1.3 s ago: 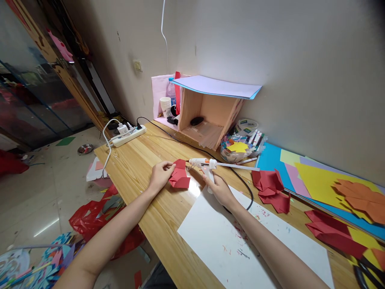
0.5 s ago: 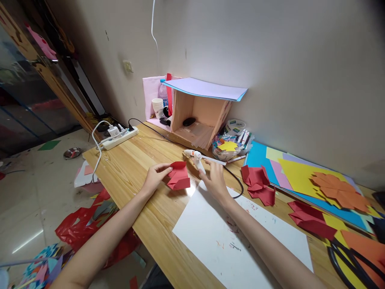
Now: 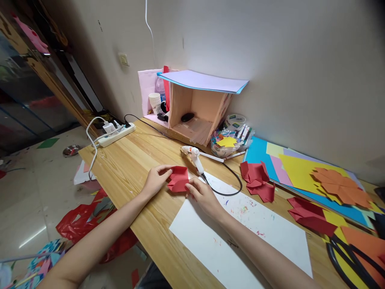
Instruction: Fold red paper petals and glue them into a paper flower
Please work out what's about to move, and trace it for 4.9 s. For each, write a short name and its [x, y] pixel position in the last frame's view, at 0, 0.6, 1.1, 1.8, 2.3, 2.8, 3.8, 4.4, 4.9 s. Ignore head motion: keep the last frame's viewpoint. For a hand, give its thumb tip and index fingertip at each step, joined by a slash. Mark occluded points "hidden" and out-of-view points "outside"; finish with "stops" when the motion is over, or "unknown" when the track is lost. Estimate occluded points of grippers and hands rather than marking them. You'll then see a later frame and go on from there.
red folded paper petal: [178, 179] [178, 180] [177, 180] [182, 185] [181, 184] [182, 188] [181, 188] [182, 192] [177, 178]
left hand: [174, 170]/[176, 169] [177, 172]/[176, 169] [178, 174]/[176, 167] [183, 183]/[182, 172] [182, 181]/[181, 171] [184, 184]/[184, 174] [183, 180]/[183, 179] [186, 182]/[183, 186] [177, 172]/[174, 173]
right hand: [188, 184]/[186, 189] [187, 187]/[186, 187] [191, 181]/[188, 186] [185, 184]/[185, 184] [188, 184]/[183, 183] [190, 179]/[187, 184] [189, 182]/[185, 185] [189, 183]/[189, 183] [193, 178]/[191, 180]

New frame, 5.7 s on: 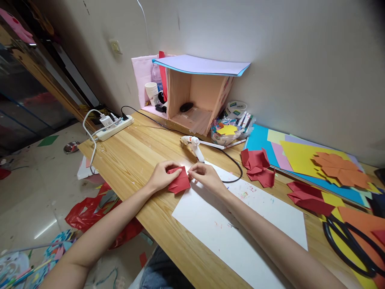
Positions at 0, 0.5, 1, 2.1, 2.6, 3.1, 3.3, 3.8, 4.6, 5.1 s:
red folded paper petal: [179, 180] [178, 170] [179, 172] [192, 183] [196, 183] [182, 163] [178, 155] [181, 160] [175, 158] [178, 162]
white hot glue gun: [193, 145] [193, 145] [193, 145] [193, 145] [193, 145] [193, 145] [193, 145] [193, 145] [206, 144] [206, 154]
left hand: [180, 170]/[182, 168] [174, 160]/[172, 160] [181, 168]/[178, 169] [193, 177]/[189, 180] [195, 177]/[194, 180] [183, 158]/[179, 161] [180, 150]/[176, 150] [182, 153]/[182, 153] [177, 151]/[176, 150] [177, 152]/[174, 154]
right hand: [189, 172]/[189, 174] [187, 176]/[185, 176] [193, 174]/[189, 172] [194, 161]/[191, 162] [196, 161]/[194, 164] [207, 152]/[203, 156] [206, 157]/[206, 157] [215, 154]/[210, 153] [203, 154]/[200, 151] [202, 164]/[199, 165]

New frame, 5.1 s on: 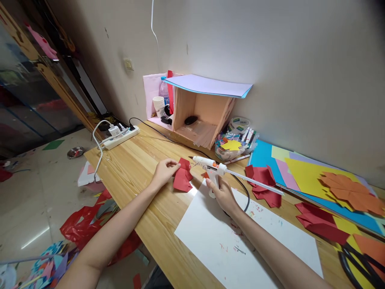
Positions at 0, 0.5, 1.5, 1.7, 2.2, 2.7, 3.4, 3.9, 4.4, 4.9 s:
red folded paper petal: [183, 175] [185, 179] [184, 177] [184, 176] [183, 175] [182, 174] [187, 183] [191, 182] [203, 178] [199, 178]
white hot glue gun: [212, 169] [207, 173] [208, 172] [208, 172] [209, 172] [208, 171] [187, 150] stops
left hand: [182, 165]/[179, 166] [183, 167]/[182, 169] [182, 166]/[180, 168] [182, 165]/[179, 167] [181, 164]/[178, 166] [180, 164]/[178, 166] [186, 169]/[184, 172] [189, 170]/[188, 173] [197, 178]/[197, 175] [197, 179]/[200, 179]
right hand: [208, 179]/[204, 179] [204, 182]/[200, 184] [204, 181]/[200, 182] [204, 180]/[200, 180] [205, 180]/[200, 178] [204, 179]/[200, 178] [187, 157]/[186, 158] [207, 171]/[202, 169] [215, 175]/[212, 173] [214, 181]/[207, 172]

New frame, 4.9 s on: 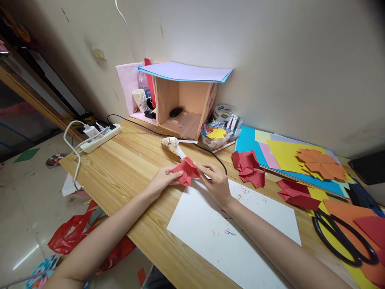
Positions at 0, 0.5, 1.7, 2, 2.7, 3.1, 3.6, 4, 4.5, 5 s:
red folded paper petal: [186, 171] [183, 170] [181, 174] [188, 179] stops
left hand: [184, 173]/[187, 172] [183, 169]/[186, 167] [186, 175]/[183, 171] [190, 182]/[188, 184] [189, 179]/[189, 178] stops
right hand: [201, 172]/[194, 164] [198, 176]/[190, 168] [195, 176]/[190, 165] [190, 177]/[190, 174] [196, 171]/[193, 178] [193, 174]/[190, 178] [196, 171]/[192, 175] [195, 172]/[192, 177] [197, 171]/[191, 176] [195, 173]/[191, 179]

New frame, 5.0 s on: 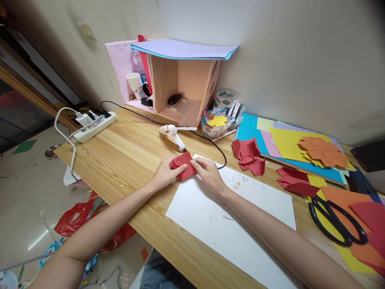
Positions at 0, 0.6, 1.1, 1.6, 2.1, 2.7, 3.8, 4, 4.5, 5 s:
red folded paper petal: [183, 166] [183, 164] [183, 164] [183, 164] [183, 165] [188, 170] [245, 188] stops
left hand: [188, 166]/[188, 164] [186, 164]/[185, 163] [186, 164]/[185, 163] [187, 165]/[186, 163] [187, 165]/[185, 164] [192, 171]/[191, 170] [263, 176]/[267, 177] [261, 178]/[263, 179] [264, 178]/[264, 180] [265, 181]/[264, 181]
right hand: [193, 162]/[189, 168] [198, 158]/[194, 158] [201, 156]/[195, 160] [197, 160]/[194, 161] [198, 157]/[194, 159] [208, 152]/[204, 157] [266, 172]/[254, 179] [264, 175]/[254, 181] [267, 175]/[257, 182] [267, 178]/[256, 183]

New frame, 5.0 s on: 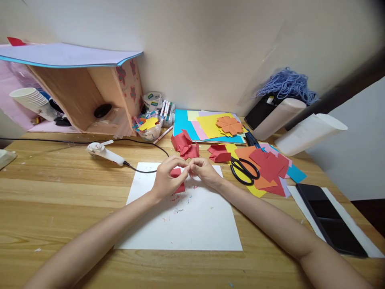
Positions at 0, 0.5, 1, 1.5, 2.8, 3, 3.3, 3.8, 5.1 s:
red folded paper petal: [178, 181] [178, 180] [177, 181] [177, 181] [176, 183] [176, 183] [176, 183] [174, 182] [173, 169]
left hand: [189, 169]/[189, 170] [188, 167]/[187, 170] [187, 166]/[189, 166] [188, 168]/[190, 168] [186, 164]/[188, 165] [187, 165]/[188, 166] [186, 165]/[185, 168] [184, 160]/[181, 166] [175, 170]/[172, 168]
right hand: [191, 166]/[189, 172] [191, 165]/[189, 172] [192, 163]/[188, 173] [190, 164]/[188, 173] [190, 164]/[189, 162] [190, 165]/[189, 164] [191, 166]/[189, 166] [194, 161]/[191, 164] [146, 114]/[147, 117]

